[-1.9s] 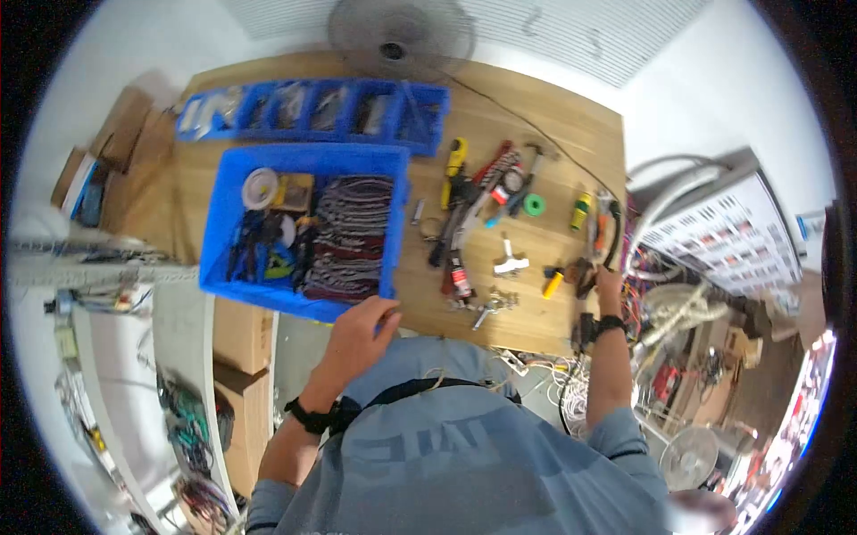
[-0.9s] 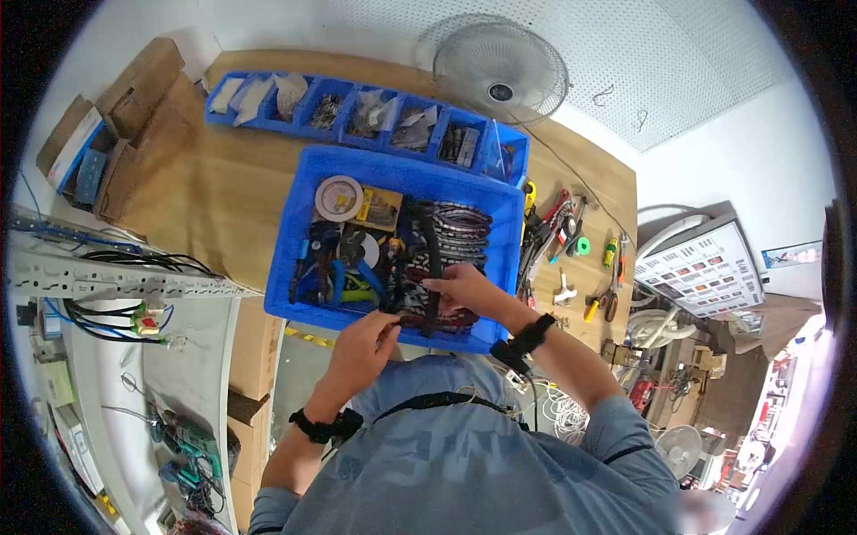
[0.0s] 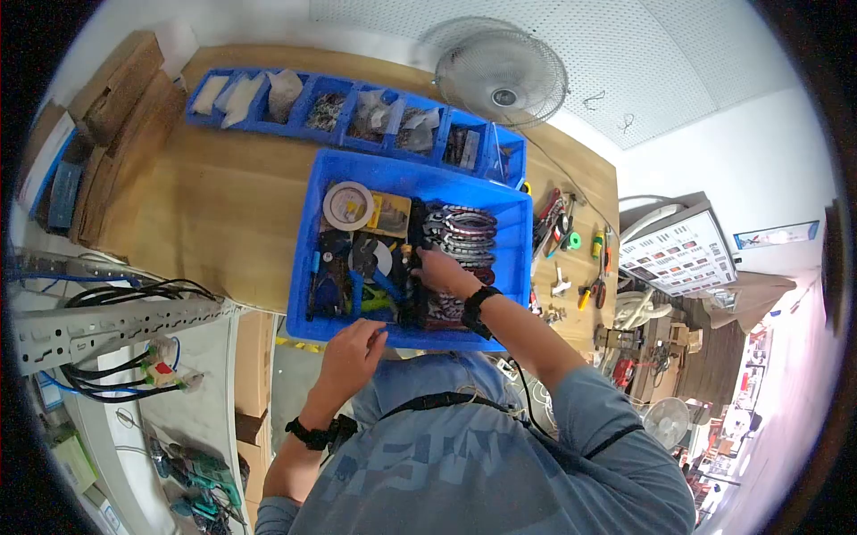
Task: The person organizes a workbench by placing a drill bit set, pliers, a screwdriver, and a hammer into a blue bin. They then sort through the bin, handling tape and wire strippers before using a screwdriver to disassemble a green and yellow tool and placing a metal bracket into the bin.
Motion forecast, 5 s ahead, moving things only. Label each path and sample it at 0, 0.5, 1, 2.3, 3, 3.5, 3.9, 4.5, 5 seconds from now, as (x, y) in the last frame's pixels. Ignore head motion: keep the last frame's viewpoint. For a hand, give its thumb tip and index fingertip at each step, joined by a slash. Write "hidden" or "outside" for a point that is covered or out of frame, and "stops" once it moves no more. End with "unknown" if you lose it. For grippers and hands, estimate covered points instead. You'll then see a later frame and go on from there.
black-handled claw hammer: (566, 222) (566, 222) (566, 222) (610, 207) (556, 241) (424, 247) (410, 240) (394, 241) (397, 239)
left hand: (385, 336)/(381, 327) (393, 336)/(389, 325) (428, 334)/(426, 324) (569, 318)/(563, 310) (538, 327)/(532, 319) (435, 329)/(429, 318) (383, 326)/(379, 315) (362, 323)/(359, 312) (371, 322)/(369, 312)
right hand: (413, 272)/(421, 249) (428, 279)/(438, 258) (510, 270)/(508, 264) (612, 239)/(604, 235) (573, 276)/(577, 284) (433, 272)/(442, 292) (402, 261)/(412, 281) (375, 267)/(391, 273) (387, 272)/(402, 268)

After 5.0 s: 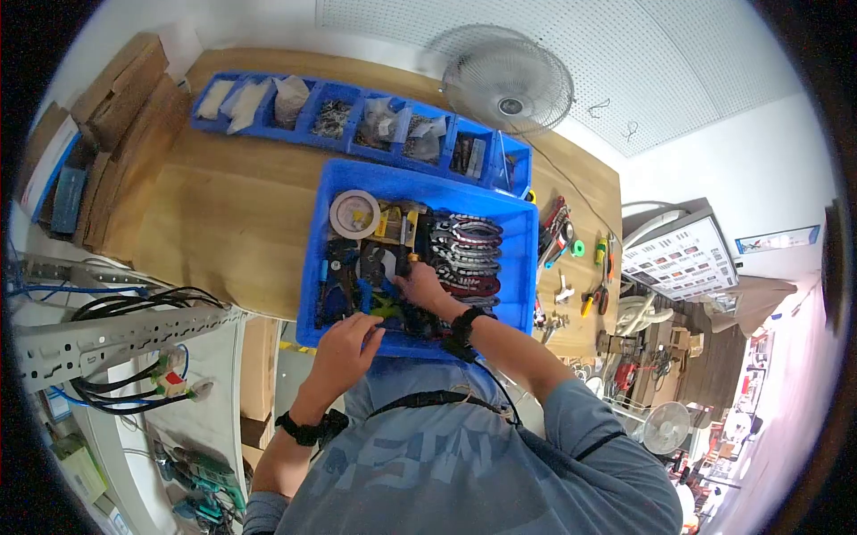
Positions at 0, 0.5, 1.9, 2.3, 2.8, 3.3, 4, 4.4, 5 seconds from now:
white T-shaped plastic piece: (564, 292) (564, 292) (557, 293) (534, 296) (429, 291) (365, 280) (369, 262) (383, 261) (389, 261)
small metal fitting: hidden hidden hidden (574, 298) (564, 300) (571, 305) (576, 299) (547, 287) (517, 287)
left hand: (382, 333)/(379, 323) (418, 335)/(417, 326) (603, 291)/(596, 288) (577, 294)/(569, 294) (465, 289)/(454, 291) (392, 279)/(379, 279) (371, 258)/(363, 245) (380, 252)/(384, 238) (396, 246)/(394, 239)
right hand: (394, 281)/(409, 277) (481, 256)/(481, 255) (600, 282)/(594, 285) (566, 304)/(574, 292) (556, 303)/(559, 295) (562, 308)/(564, 299) (573, 301)/(570, 293) (543, 290)/(543, 277) (514, 290)/(517, 275)

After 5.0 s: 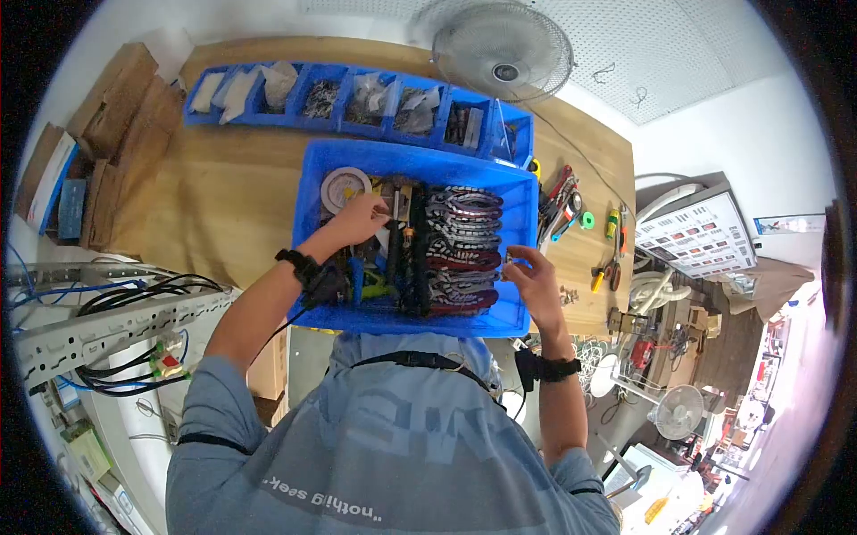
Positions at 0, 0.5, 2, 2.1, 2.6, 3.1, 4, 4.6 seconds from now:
small metal fitting: (509, 262) (381, 249) hidden hidden hidden hidden hidden hidden
bunch of small metal fittings: (568, 294) (568, 294) (565, 302) (564, 300) (576, 291) (590, 288) (636, 276) (585, 277)
silver metal cylindrical tool: (552, 313) (552, 313) (552, 313) (552, 313) (566, 306) (580, 304) (624, 296) (536, 297)
left hand: (386, 222)/(385, 215) (297, 274)/(301, 271) (537, 276)/(534, 277) (553, 281)/(549, 281) (582, 289)/(577, 287) (594, 288)/(588, 286) (627, 310)/(623, 271) (557, 303)/(552, 296)
right hand: (506, 265)/(510, 249) (378, 256)/(379, 240) (557, 308)/(578, 289) (557, 305)/(574, 286) (573, 294)/(577, 286) (587, 292)/(589, 283) (633, 279)/(634, 269) (578, 286)/(579, 272)

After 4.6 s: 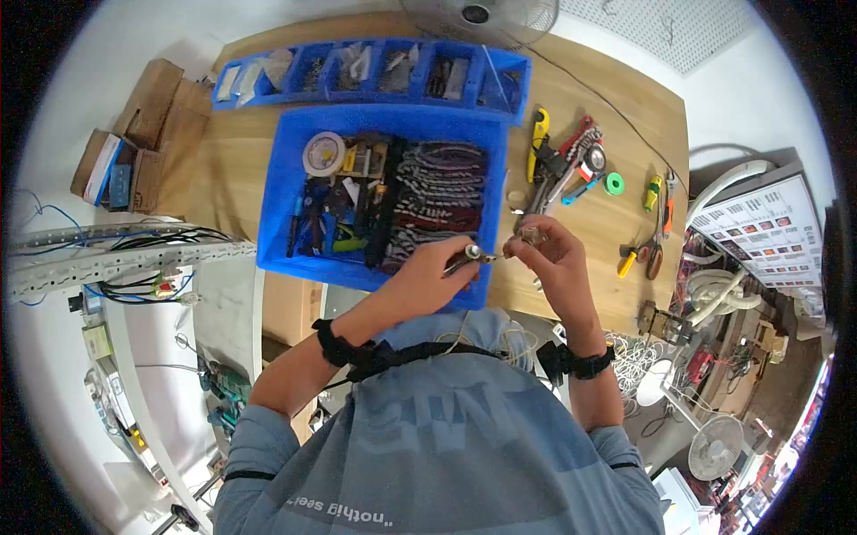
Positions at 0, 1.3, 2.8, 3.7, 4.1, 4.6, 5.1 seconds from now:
bunch of small metal fittings: (529, 238) (324, 223) (346, 252) hidden hidden hidden hidden
silver metal cylindrical tool: (462, 259) (286, 231) (299, 223) hidden hidden hidden hidden
small flat pack with red and white label: (553, 256) (553, 256) (553, 256) (557, 252) (551, 241) (574, 252) (565, 270)
left hand: (479, 268)/(479, 259) (278, 230)/(281, 225) (295, 238)/(294, 230) (343, 242)/(333, 233) (420, 263)/(405, 250) (507, 276)/(500, 257) (525, 282)/(521, 262)
right hand: (514, 249)/(520, 230) (320, 228)/(329, 222) (339, 249)/(345, 244) (559, 265)/(569, 260) (555, 260)/(566, 248) (575, 268)/(583, 262) (563, 286)/(574, 285)

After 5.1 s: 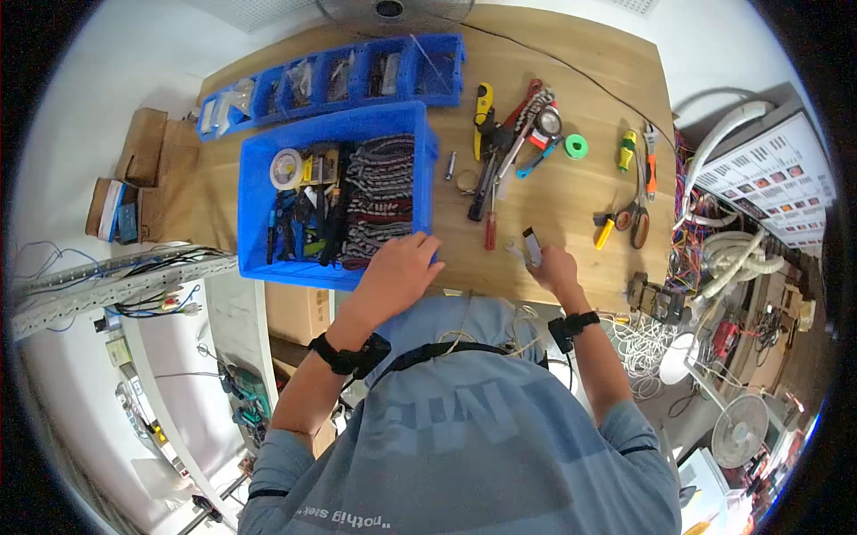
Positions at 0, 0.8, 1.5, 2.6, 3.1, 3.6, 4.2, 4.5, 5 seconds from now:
small flat pack with red and white label: (533, 247) (517, 207) (270, 220) (271, 225) (288, 222) (281, 227) stops
small silver wrench: (520, 254) (499, 223) (273, 240) (270, 237) stops
left hand: (441, 266)/(437, 246) (331, 264)/(327, 248) (227, 266)/(227, 261) (228, 252)/(229, 246) (228, 252)/(229, 247) (228, 247)/(230, 242) (229, 250)/(231, 245) (231, 250)/(233, 245) (248, 241)/(249, 237)
right hand: (527, 265)/(543, 262) (508, 224)/(511, 231) (273, 238)/(284, 239) (277, 235)/(285, 229) (294, 231)/(301, 222) (287, 225)/(292, 216) (284, 237)/(287, 228) (294, 243)/(302, 235) (344, 183)/(349, 184)

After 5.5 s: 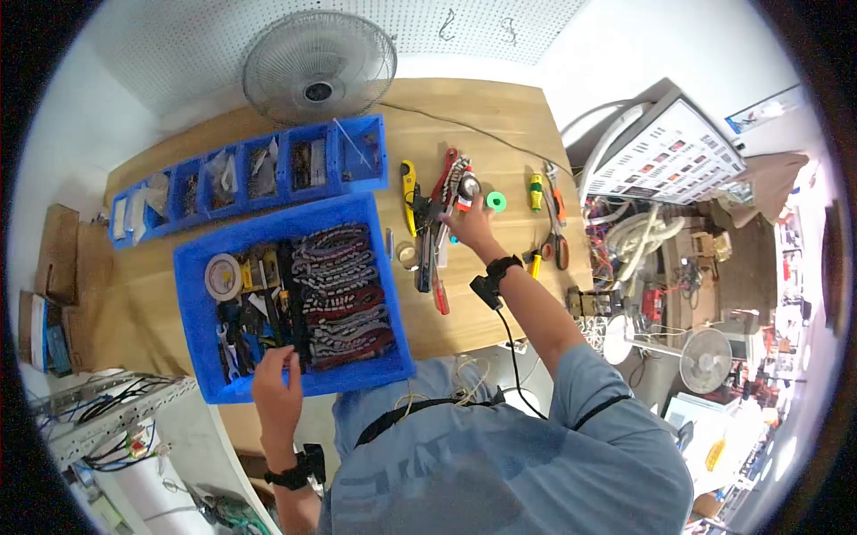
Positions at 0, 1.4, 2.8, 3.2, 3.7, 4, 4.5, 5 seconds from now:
tape measure on red and white card: (467, 191) (491, 209) (244, 325) (247, 342) (237, 352) (235, 362) (238, 364) (231, 354)
light-blue-handled tool: (455, 233) (478, 247) (266, 368) hidden hidden hidden hidden hidden
left hand: (294, 358)/(290, 351) (411, 353)/(407, 343) (219, 384)/(216, 376) (217, 383)/(216, 377) (215, 379)/(213, 371) (215, 382)/(214, 372) (218, 379)/(216, 371) (222, 376)/(220, 369)
right hand: (442, 220)/(477, 190) (479, 228)/(487, 216) (260, 347)/(267, 318) (272, 354)/(273, 337) (268, 368)/(266, 348) (268, 380)/(266, 363) (283, 375)/(276, 368) (287, 372)/(286, 364)

